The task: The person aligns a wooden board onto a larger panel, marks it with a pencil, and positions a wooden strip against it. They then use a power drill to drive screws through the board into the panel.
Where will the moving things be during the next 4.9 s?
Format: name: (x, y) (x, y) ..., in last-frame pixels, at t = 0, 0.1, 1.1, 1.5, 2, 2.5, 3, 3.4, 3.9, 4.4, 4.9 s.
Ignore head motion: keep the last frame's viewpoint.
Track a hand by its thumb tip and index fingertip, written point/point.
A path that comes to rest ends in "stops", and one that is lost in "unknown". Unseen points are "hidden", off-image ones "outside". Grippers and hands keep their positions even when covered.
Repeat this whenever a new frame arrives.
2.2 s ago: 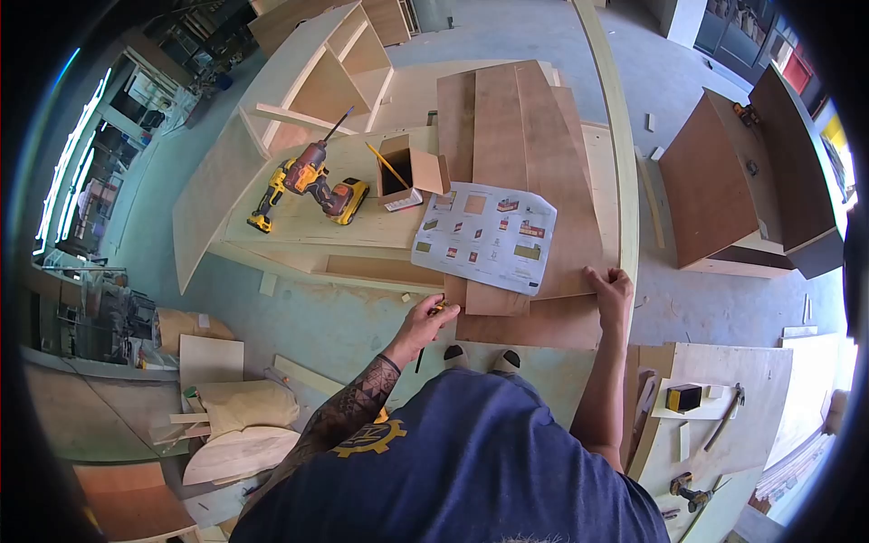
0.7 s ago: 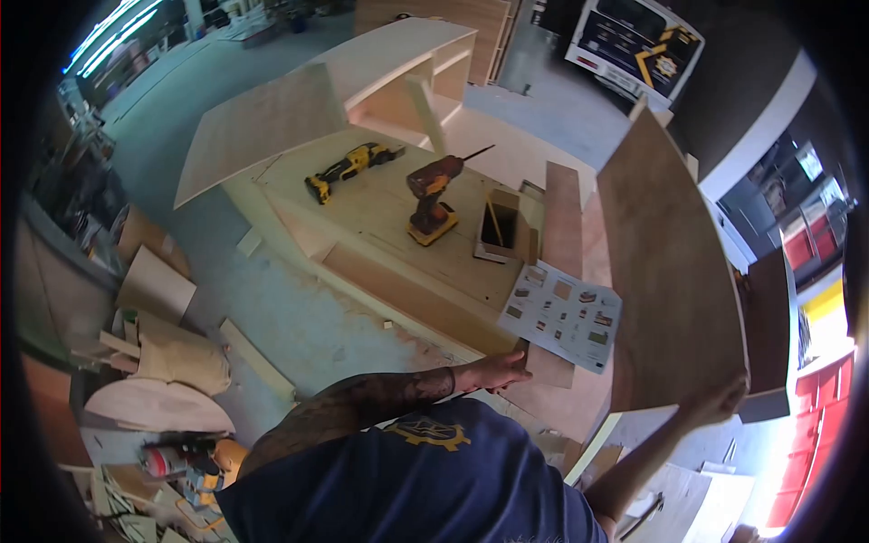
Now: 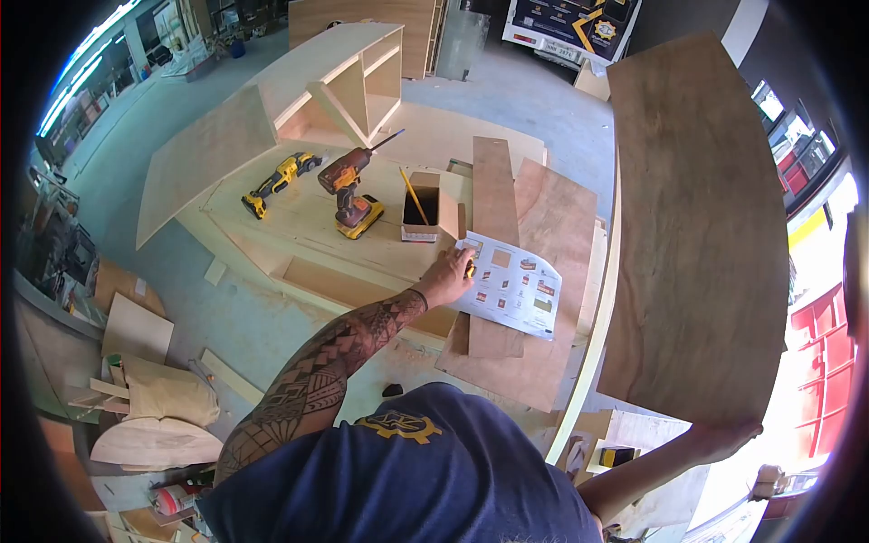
brown plywood board: (695, 231) (695, 241) (566, 166) (272, 141) (186, 162) (212, 139) (225, 119) (232, 124) stops
tape measure: (470, 269) (468, 268) (451, 262) stops
left hand: (472, 279)/(472, 250) (468, 281)/(467, 253) (476, 272)/(479, 242) (213, 253)/(220, 237) (162, 242)/(167, 234) (178, 191)/(181, 191) (200, 164)/(203, 163) (210, 165)/(211, 168) stops
right hand: (764, 426)/(763, 398) (761, 430)/(758, 400) (685, 359)/(673, 328) (454, 276)/(447, 241) (251, 202)/(266, 192) (255, 163)/(263, 157) (264, 137)/(272, 135) (280, 137)/(284, 132) (275, 136)/(278, 133) stops

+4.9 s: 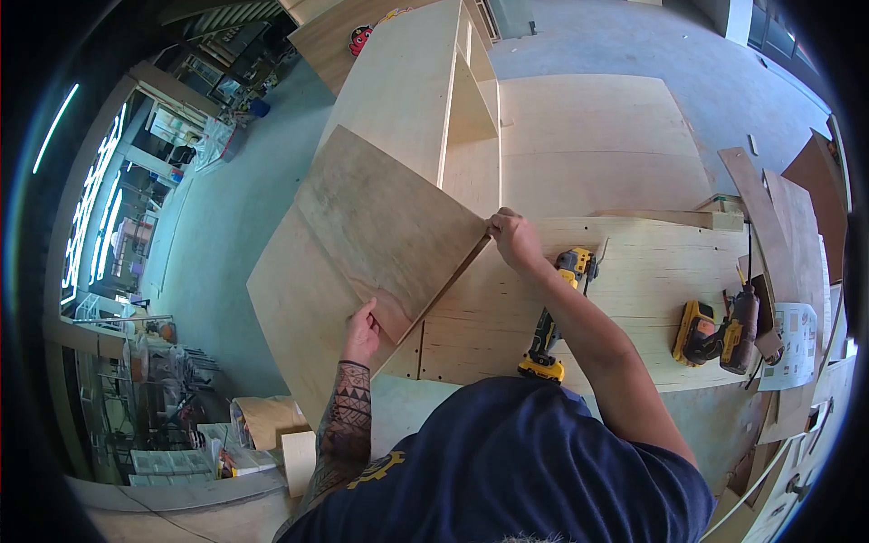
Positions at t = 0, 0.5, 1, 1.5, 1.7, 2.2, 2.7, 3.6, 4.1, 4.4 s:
left hand: (372, 300)/(373, 299) (361, 307)/(364, 308) (361, 315)/(363, 319) (392, 324)/(365, 308) (406, 344)/(383, 320) (404, 342)/(389, 319) (404, 341)/(387, 320) (378, 310)/(351, 312) (394, 309)/(358, 307) (395, 320)/(354, 307)
right hand: (492, 230)/(490, 229) (488, 240)/(488, 240) (491, 251)/(493, 250) (493, 241)/(493, 225) (492, 240)/(493, 226) (493, 238)/(495, 230) (493, 239)/(495, 231) (482, 241)/(490, 227) (478, 243)/(495, 228) (476, 245)/(494, 233)

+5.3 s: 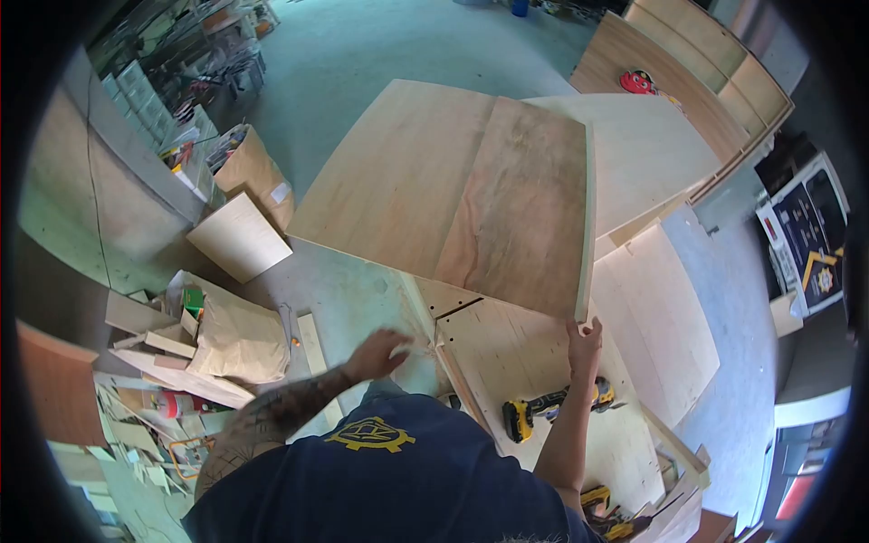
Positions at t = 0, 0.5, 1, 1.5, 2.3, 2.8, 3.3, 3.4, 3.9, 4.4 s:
yellow pencil: hidden hidden hidden hidden (627, 529) (636, 509) outside (566, 453) (482, 166) (492, 170)
left hand: (406, 358)/(411, 341) (345, 389)/(348, 392) (321, 368)/(324, 373) (328, 352)/(327, 350) (381, 442)/(374, 440) (458, 500)/(467, 487) (485, 480)/(514, 466) (498, 450)/(530, 429) (475, 188)/(469, 175) (486, 190)/(475, 170)
right hand: (571, 319)/(590, 322) (429, 341)/(441, 334) (377, 402)/(390, 401) (381, 421)/(387, 416) (477, 527)/(480, 521) (629, 519)/(631, 517) outside (538, 443)/(539, 444) (528, 314)/(561, 305) (548, 268)/(596, 259)

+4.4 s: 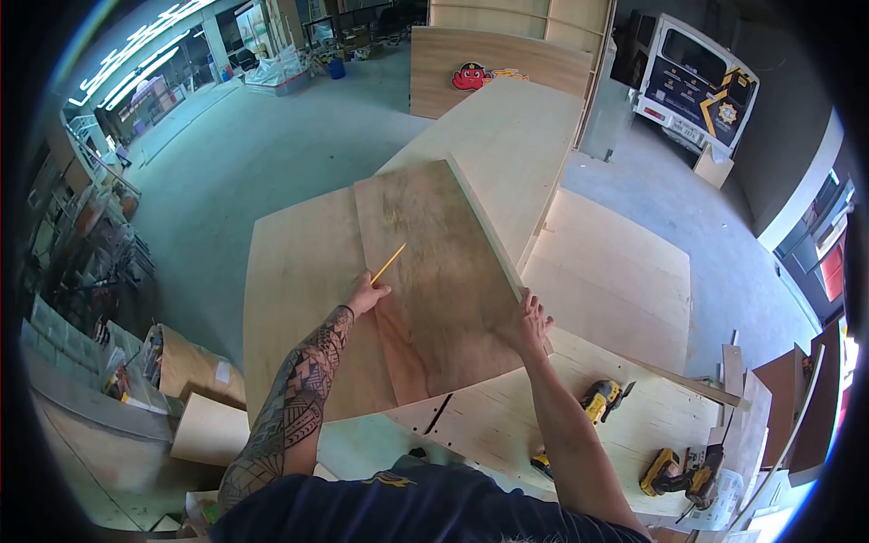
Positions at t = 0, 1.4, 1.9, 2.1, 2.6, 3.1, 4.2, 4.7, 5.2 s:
brown plywood board: (434, 278) (439, 278) (439, 278) (439, 278) (439, 276) (443, 261) (568, 278) (557, 278) (553, 284)
yellow pencil: (387, 265) (349, 227) (380, 447) (362, 384) (405, 361) (361, 329) (327, 440) hidden hidden
left hand: (392, 290)/(372, 274) (337, 233)/(338, 236) (351, 451)/(363, 447) (349, 413)/(350, 397) (408, 391)/(403, 374) (371, 358)/(370, 341) (316, 447)/(339, 441) (348, 482)/(353, 477) (354, 494)/(363, 491)
right hand: (490, 328)/(528, 290) (391, 333)/(419, 302) (395, 336)/(422, 307) (452, 335)/(484, 322) (493, 359)/(495, 365) (492, 323)/(496, 319) (634, 369)/(625, 351) (612, 361)/(603, 359) (607, 369)/(604, 365)

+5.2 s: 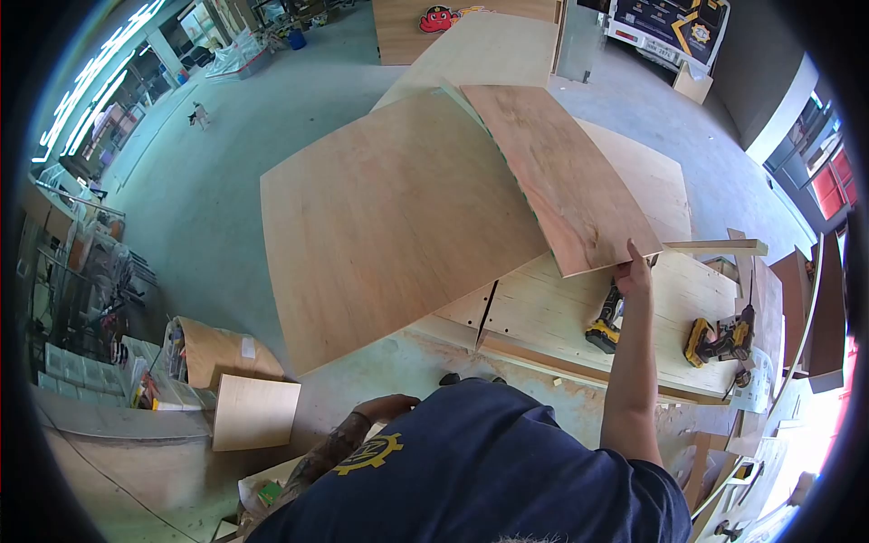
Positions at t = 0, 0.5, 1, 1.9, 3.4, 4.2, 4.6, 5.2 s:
brown plywood board: (563, 176) (528, 162) (472, 182) (468, 175) (463, 177) (495, 96) stops
yellow pencil: hidden hidden (421, 290) (434, 272) (428, 270) (495, 165) (523, 408) (513, 405)
left hand: (416, 418)/(423, 414) (423, 414)/(427, 412) (436, 265)/(434, 255) (455, 254)/(443, 257) (454, 252)/(449, 256) (498, 133)/(491, 131) (518, 417)/(529, 419) (515, 414)/(515, 404)
right hand: (632, 239)/(627, 238) (582, 219)/(570, 213) (526, 237)/(522, 232) (525, 229)/(521, 229) (537, 256)/(528, 253) (606, 462)/(607, 455) (616, 471)/(617, 468) (720, 421)/(718, 419)

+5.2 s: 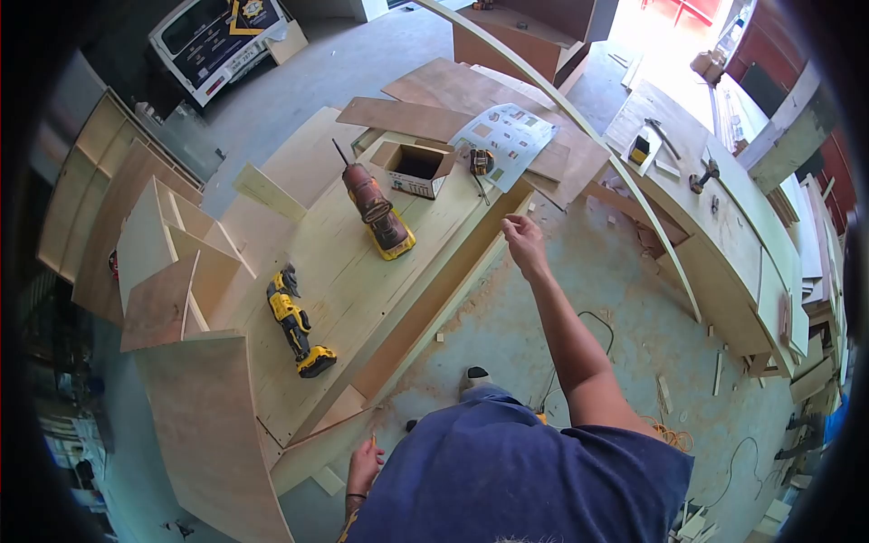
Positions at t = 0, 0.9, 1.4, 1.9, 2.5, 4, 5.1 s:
yellow pencil: (372, 443) (373, 463) (242, 455) (221, 444) (209, 437) (203, 440) (202, 438)
pale wooden strip: (272, 194) (266, 193) (158, 211) (210, 426) (230, 438) (234, 438) (222, 432)
left hand: (379, 446)/(377, 438) (374, 441)/(388, 442) (209, 412)/(222, 395) (179, 426)/(181, 429) (202, 430)/(200, 439) (196, 431)/(198, 434) (192, 430)/(195, 436)
right hand: (505, 220)/(507, 217) (229, 189)/(233, 181) (295, 221)/(294, 214) (296, 429)/(288, 419) (280, 463)/(266, 443) (277, 467)/(266, 451) (283, 467)/(267, 453)

